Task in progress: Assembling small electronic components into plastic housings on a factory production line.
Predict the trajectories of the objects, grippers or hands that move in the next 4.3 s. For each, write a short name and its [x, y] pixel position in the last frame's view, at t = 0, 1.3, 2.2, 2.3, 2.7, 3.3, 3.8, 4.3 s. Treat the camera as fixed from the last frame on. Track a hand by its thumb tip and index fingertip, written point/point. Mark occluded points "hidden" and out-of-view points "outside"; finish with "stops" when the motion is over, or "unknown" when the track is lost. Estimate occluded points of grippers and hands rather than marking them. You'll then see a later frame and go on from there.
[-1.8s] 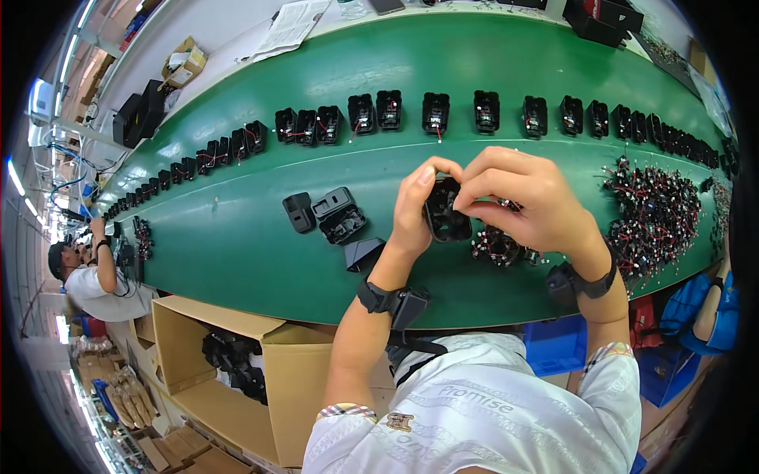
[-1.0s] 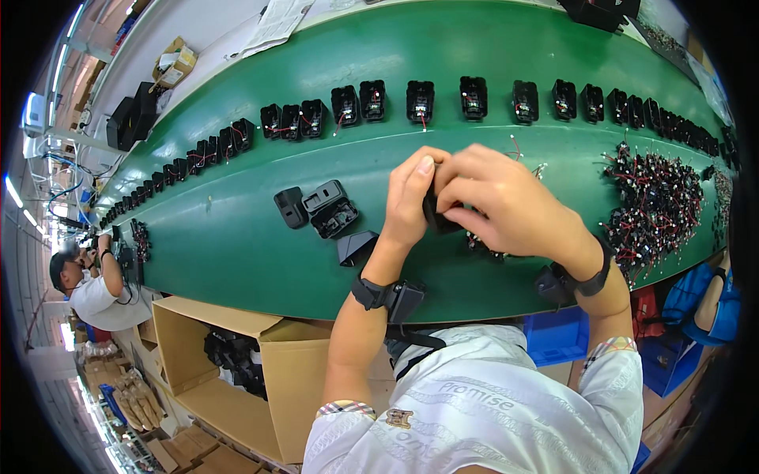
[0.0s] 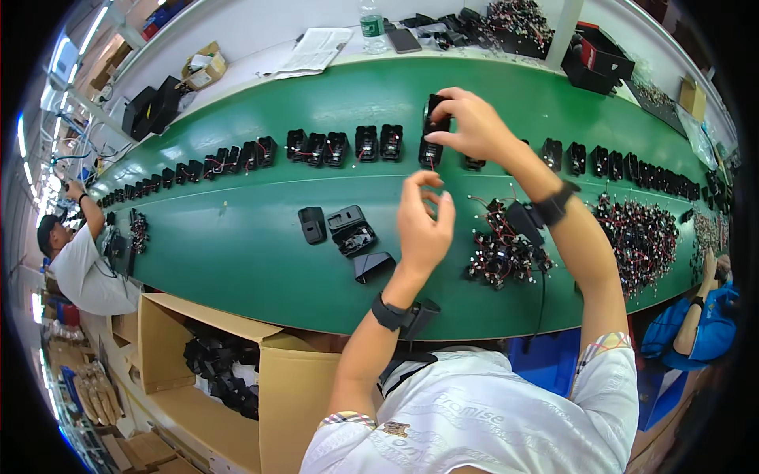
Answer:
black plastic housing: [436, 120] [405, 141] stops
black plastic housing: [374, 268] [406, 267] [472, 209] [471, 209] [482, 212] [477, 208] [478, 207] [512, 153]
small wired electronic component: hidden hidden [564, 249] [581, 232] [507, 205] [480, 212] [475, 205] hidden
left hand: [445, 196]/[433, 179] [423, 274]/[402, 242] [483, 226]/[463, 181] [478, 227]/[460, 184] [486, 250]/[480, 182] [486, 246]/[478, 182] [481, 236]/[462, 176] [474, 199]/[467, 180]
right hand: [435, 142]/[441, 125] [547, 207]/[545, 190] [560, 256]/[564, 244] [575, 239]/[578, 228] [513, 211]/[516, 207] [485, 227]/[489, 219] [478, 246]/[478, 219] [506, 188]/[512, 166]

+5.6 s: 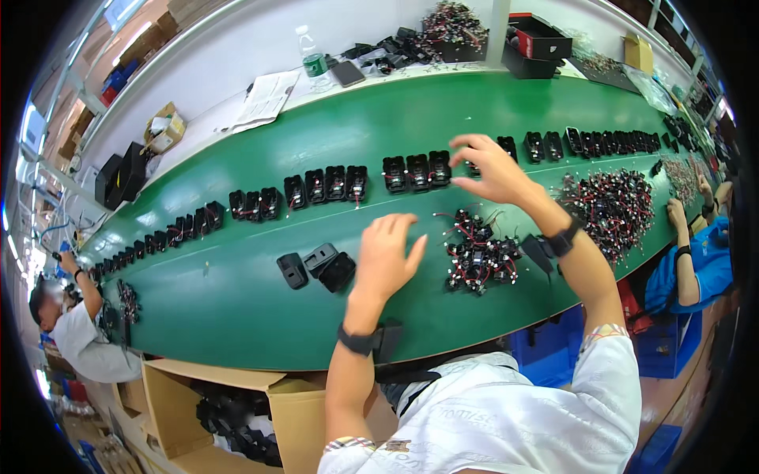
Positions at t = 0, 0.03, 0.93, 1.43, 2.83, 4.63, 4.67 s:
black plastic housing: [337, 273] [337, 273] [414, 232] [400, 210] [408, 203] [466, 223] [465, 223]
small wired electronic component: hidden hidden hidden hidden [509, 235] [473, 231] [473, 230]
left hand: [422, 239]/[413, 223] [415, 242]/[405, 224] [418, 241]/[406, 215] [419, 219]/[407, 202] [421, 208]/[408, 192] [457, 243]/[461, 209] [457, 242]/[461, 207]
right hand: [461, 186]/[461, 169] [474, 187]/[474, 171] [517, 221]/[519, 215] [369, 88]/[362, 79] [503, 236]/[505, 225] [472, 249]/[473, 241] [473, 251]/[472, 241]

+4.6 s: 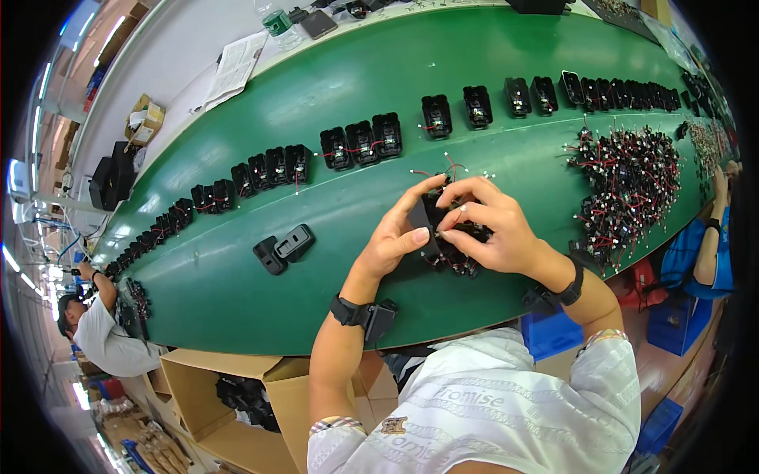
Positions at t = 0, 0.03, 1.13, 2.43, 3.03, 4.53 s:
black plastic housing: [434, 213] [432, 214] [405, 116] [379, 131] stops
black plastic housing: [294, 242] [294, 242] [301, 235] [401, 183] [354, 182] [416, 174]
left hand: [428, 232]/[441, 180] [428, 232]/[440, 178] [320, 245]/[295, 219] [394, 185]/[402, 161] [376, 183]/[362, 154] [438, 182]/[414, 155]
right hand: [451, 236]/[451, 229] [452, 239]/[449, 228] [415, 135]/[413, 118] [475, 180]/[475, 169] [483, 178]/[481, 167] [467, 177]/[464, 165]

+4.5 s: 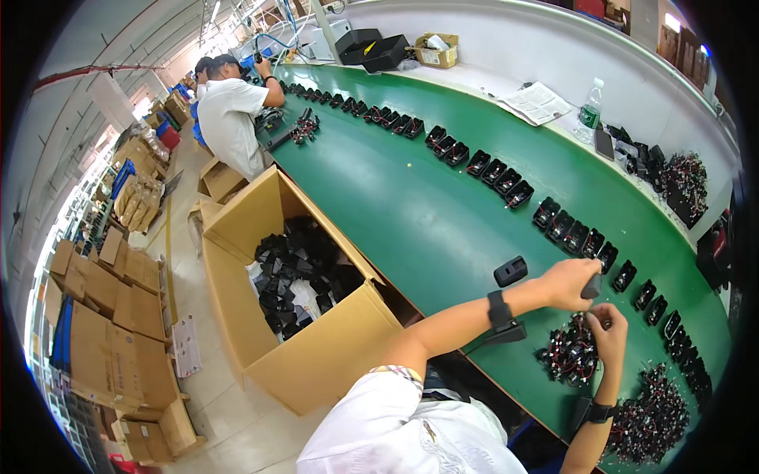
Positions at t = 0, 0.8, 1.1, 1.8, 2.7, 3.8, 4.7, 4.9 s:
black plastic housing: [589, 284] [590, 285] [593, 297] [587, 297] [600, 302] [603, 309] stops
left hand: [586, 303]/[592, 276] [597, 306]/[594, 288] [598, 320]/[598, 299] [595, 299]/[598, 298] [587, 325]/[608, 299] [585, 331]/[609, 311] stops
right hand: [592, 320]/[597, 312] [593, 314]/[599, 303] [599, 318]/[605, 305] [593, 318]/[594, 315] [607, 315]/[603, 316] [601, 315]/[595, 318] stops

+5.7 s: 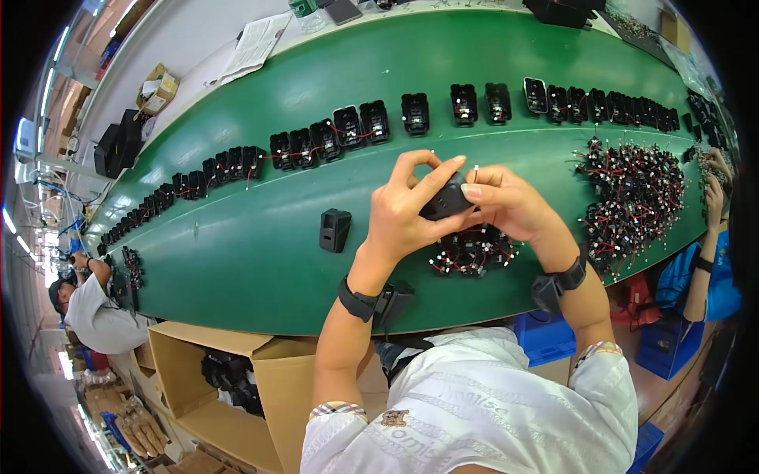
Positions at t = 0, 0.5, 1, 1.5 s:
black plastic housing: [447, 198] [472, 104] [439, 104] [431, 113]
left hand: [459, 207]/[460, 160] [432, 176]/[424, 154] [421, 171]/[418, 160] [416, 169]/[412, 157]
right hand: [470, 188]/[463, 200] [476, 136]/[480, 120] [446, 127]/[446, 114] [451, 129]/[447, 114]

